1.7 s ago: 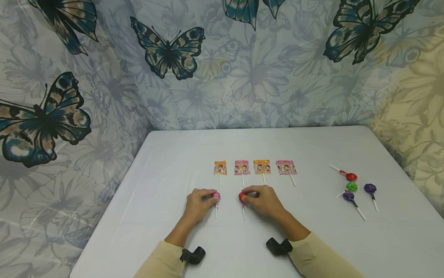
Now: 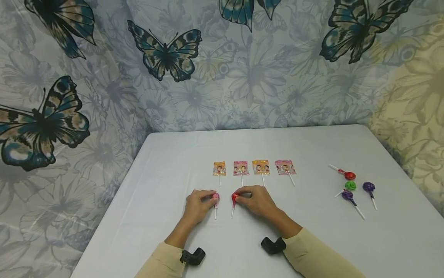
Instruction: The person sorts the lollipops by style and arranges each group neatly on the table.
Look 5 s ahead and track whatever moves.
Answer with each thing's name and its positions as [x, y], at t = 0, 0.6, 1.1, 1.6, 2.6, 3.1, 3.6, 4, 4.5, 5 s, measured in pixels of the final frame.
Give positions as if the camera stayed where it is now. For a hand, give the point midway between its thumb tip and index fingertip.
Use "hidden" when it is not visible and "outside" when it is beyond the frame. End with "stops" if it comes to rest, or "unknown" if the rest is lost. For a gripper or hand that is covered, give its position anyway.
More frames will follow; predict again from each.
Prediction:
right hand: [242, 198] [242, 197] [246, 195] [256, 190] [298, 181] [326, 177] [344, 177] [353, 180] [358, 189] [356, 193]

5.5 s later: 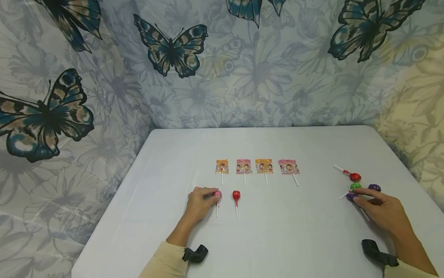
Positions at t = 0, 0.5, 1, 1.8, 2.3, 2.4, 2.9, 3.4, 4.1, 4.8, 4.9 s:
purple round lollipop: [352, 198] [352, 197] [354, 200] [352, 195] [343, 193] [342, 193] [332, 191] [315, 187] [291, 186] [269, 188] [266, 188]
right hand: [362, 196] [361, 196] [362, 198] [360, 194] [351, 191] [350, 191] [340, 188] [322, 183] [298, 184] [275, 186] [273, 187]

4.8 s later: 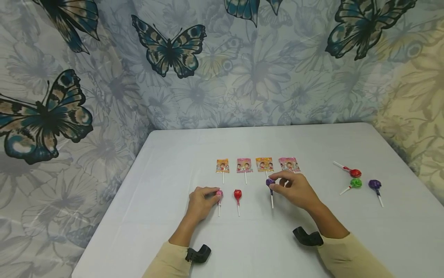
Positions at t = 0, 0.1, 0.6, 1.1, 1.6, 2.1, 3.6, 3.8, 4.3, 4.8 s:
purple round lollipop: [271, 186] [268, 186] [261, 191] stops
right hand: [276, 184] [274, 184] [267, 189] [266, 191] [265, 192] [264, 192] [270, 187] [273, 186] [286, 182] [302, 176]

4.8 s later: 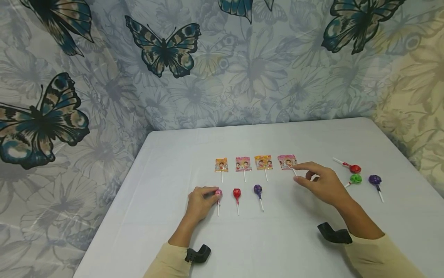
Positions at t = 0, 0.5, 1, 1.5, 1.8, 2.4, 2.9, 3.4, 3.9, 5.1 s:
green round lollipop: [354, 179] [354, 179] [354, 179] [354, 179] [354, 179] [354, 179] [354, 179] [354, 178] [355, 178] [342, 177]
right hand: [300, 174] [323, 171] [340, 169] [351, 169] [355, 169] [361, 173] [361, 175] [364, 177] [367, 177] [350, 172]

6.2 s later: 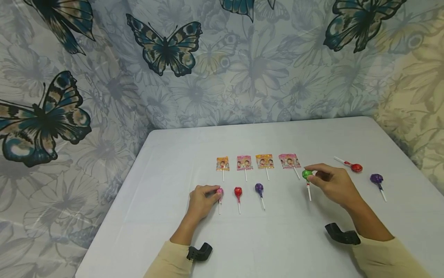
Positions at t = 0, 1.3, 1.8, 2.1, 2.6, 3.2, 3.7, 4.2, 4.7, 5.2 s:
green round lollipop: [307, 178] [283, 187] [280, 189] stops
right hand: [313, 173] [290, 185] [287, 187] [287, 188] [286, 187] [286, 187] [288, 186] [296, 179] [310, 172] [329, 167]

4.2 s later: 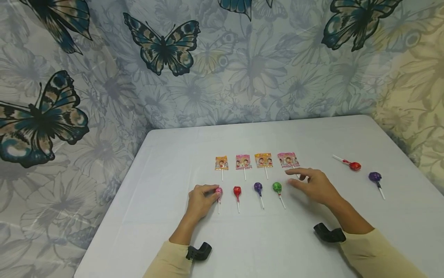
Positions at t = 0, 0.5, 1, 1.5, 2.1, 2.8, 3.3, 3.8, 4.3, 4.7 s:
right hand: [295, 178] [309, 170] [327, 165] [350, 159] [377, 156] [384, 163] [384, 169] [384, 173] [384, 175] [380, 173]

